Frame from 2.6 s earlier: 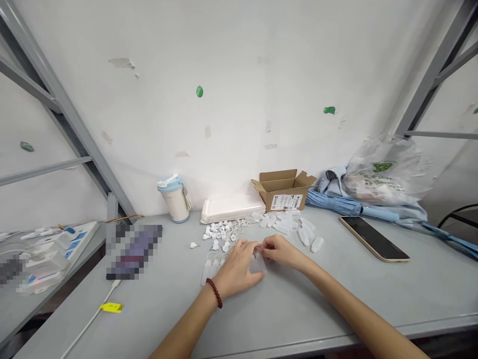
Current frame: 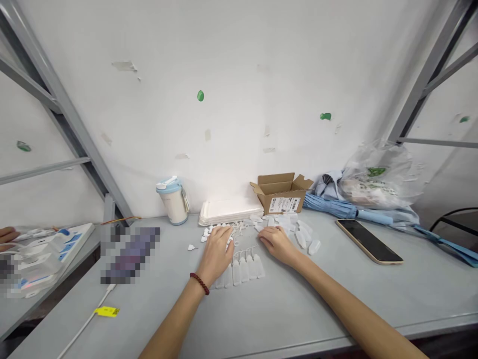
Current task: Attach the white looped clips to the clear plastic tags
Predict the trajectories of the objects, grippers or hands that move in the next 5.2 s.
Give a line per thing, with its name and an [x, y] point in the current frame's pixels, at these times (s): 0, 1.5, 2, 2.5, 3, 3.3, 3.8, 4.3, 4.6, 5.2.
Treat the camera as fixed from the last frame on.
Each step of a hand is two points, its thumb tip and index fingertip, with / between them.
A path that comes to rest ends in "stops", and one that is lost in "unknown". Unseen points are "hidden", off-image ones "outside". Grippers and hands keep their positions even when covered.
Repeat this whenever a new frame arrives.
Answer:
clear plastic tag: hidden [257, 240] [256, 237] [256, 241] [256, 247] [260, 252] [265, 259] [264, 264] stops
white looped clip: hidden [247, 242] [250, 237] [251, 232] [254, 236] [259, 240] hidden hidden hidden hidden
left hand: [231, 239]/[237, 229] [244, 252]/[255, 243] [245, 249]/[254, 240] [256, 253]/[256, 233] [257, 255]/[260, 236] [262, 260]/[265, 241] [266, 269]/[265, 249] [267, 276]/[266, 256] stops
right hand: [264, 237]/[259, 241] [256, 243]/[250, 235] [257, 237]/[253, 232] [258, 238]/[249, 232] [255, 240]/[248, 240] [259, 244]/[257, 250] [263, 253]/[257, 247] [264, 258]/[258, 248] stops

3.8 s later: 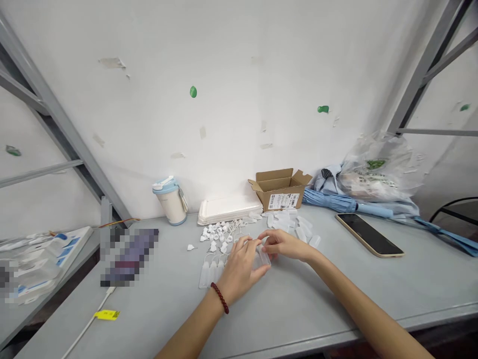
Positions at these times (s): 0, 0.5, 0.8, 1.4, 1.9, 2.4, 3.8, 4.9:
clear plastic tag: hidden hidden hidden hidden hidden hidden [250, 216] [242, 236]
left hand: [266, 267]/[264, 246] [267, 273]/[266, 253] [268, 276]/[267, 253] [266, 276]/[266, 256] [267, 279]/[264, 252] [259, 257]/[254, 241] [224, 236]/[234, 233] [230, 228]/[226, 226]
right hand: [262, 251]/[257, 245] [264, 256]/[258, 245] [265, 257]/[259, 244] [267, 257]/[259, 244] [265, 257]/[259, 244] [265, 253]/[260, 243] [258, 218]/[249, 216] [249, 242]/[255, 239]

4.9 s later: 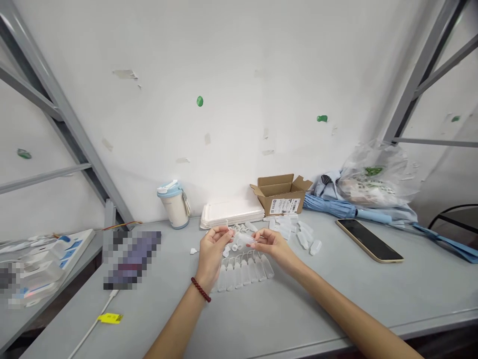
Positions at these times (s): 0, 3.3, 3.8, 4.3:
clear plastic tag: [245, 239] [246, 246] [248, 248] [254, 252]
white looped clip: [232, 230] [236, 235] [237, 237] [241, 238]
left hand: [234, 231]/[229, 230] [242, 238]/[237, 232] [243, 237]/[238, 232] [248, 241]/[242, 234]

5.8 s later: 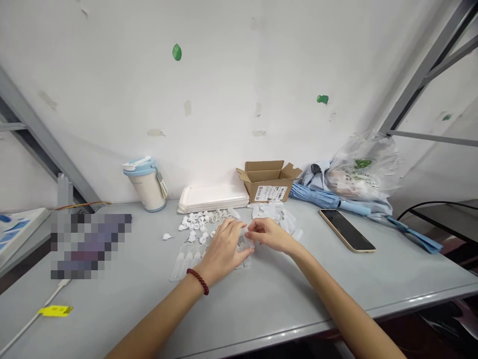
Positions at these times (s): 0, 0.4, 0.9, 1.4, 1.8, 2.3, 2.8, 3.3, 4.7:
clear plastic tag: [245, 243] [254, 252] stops
white looped clip: [245, 229] [251, 238] [249, 237] [246, 238] [246, 238] [246, 238] [246, 238] hidden hidden
clear plastic tag: hidden hidden hidden hidden hidden [258, 212] [255, 214] [244, 228] [245, 222]
white looped clip: hidden hidden hidden hidden hidden hidden [219, 225] [235, 225] [240, 219]
left hand: [250, 248]/[250, 228] [255, 263]/[254, 242] [255, 265]/[256, 243] [208, 220]/[217, 221] [220, 230]/[223, 231] [219, 229]/[220, 236] [220, 231]/[222, 237] [237, 225]/[240, 227] [235, 230]/[250, 218]
right hand: [246, 234]/[250, 236] [255, 244]/[259, 251] [256, 244]/[259, 251] [264, 218]/[255, 215] [258, 221]/[250, 216] [259, 217]/[255, 216] [259, 218]/[251, 210] [243, 231]/[243, 227] [243, 227]/[242, 213]

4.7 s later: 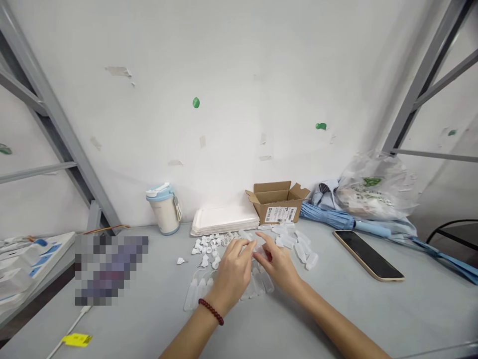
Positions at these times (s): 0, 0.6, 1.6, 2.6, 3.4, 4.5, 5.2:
clear plastic tag: [258, 245] [263, 240] hidden [322, 289] [277, 271] stops
white looped clip: [252, 241] [261, 234] hidden [308, 269] hidden [268, 257] [268, 256]
left hand: [248, 254]/[262, 240] [258, 251]/[269, 235] [268, 263]/[271, 249] [275, 281]/[271, 261] [271, 287]/[269, 271] stops
right hand: [255, 250]/[253, 235] [259, 242]/[259, 239] [263, 249]/[264, 254] [287, 248]/[297, 256] [276, 271]/[284, 275] [280, 275]/[269, 257] [280, 286]/[270, 261]

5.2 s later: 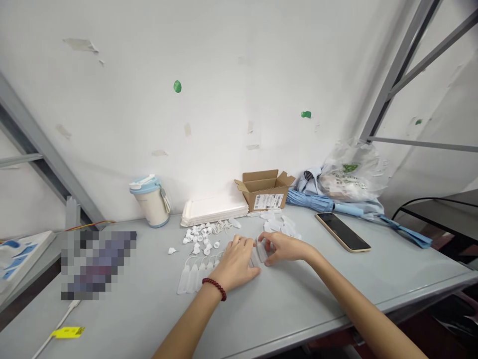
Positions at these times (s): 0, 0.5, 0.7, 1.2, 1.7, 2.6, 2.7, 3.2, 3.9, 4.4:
clear plastic tag: [235, 222] [235, 222] [235, 222] [235, 222] [237, 223] [240, 224] [240, 223] [244, 221] [240, 225] [236, 226]
left hand: [257, 268]/[258, 252] [259, 270]/[259, 251] [262, 270]/[257, 247] [209, 234]/[214, 233] [219, 243]/[221, 241] [222, 238]/[233, 235] [221, 241]/[234, 238] [218, 234]/[232, 228] [227, 229]/[233, 220] [229, 229]/[233, 218]
right hand: [268, 266]/[259, 245] [268, 273]/[256, 249] [268, 274]/[257, 249] [247, 240]/[248, 230] [238, 226]/[234, 221] [244, 228]/[241, 226] [246, 227]/[243, 227] [248, 223]/[247, 222] [245, 227]/[241, 225] [237, 231]/[237, 231]

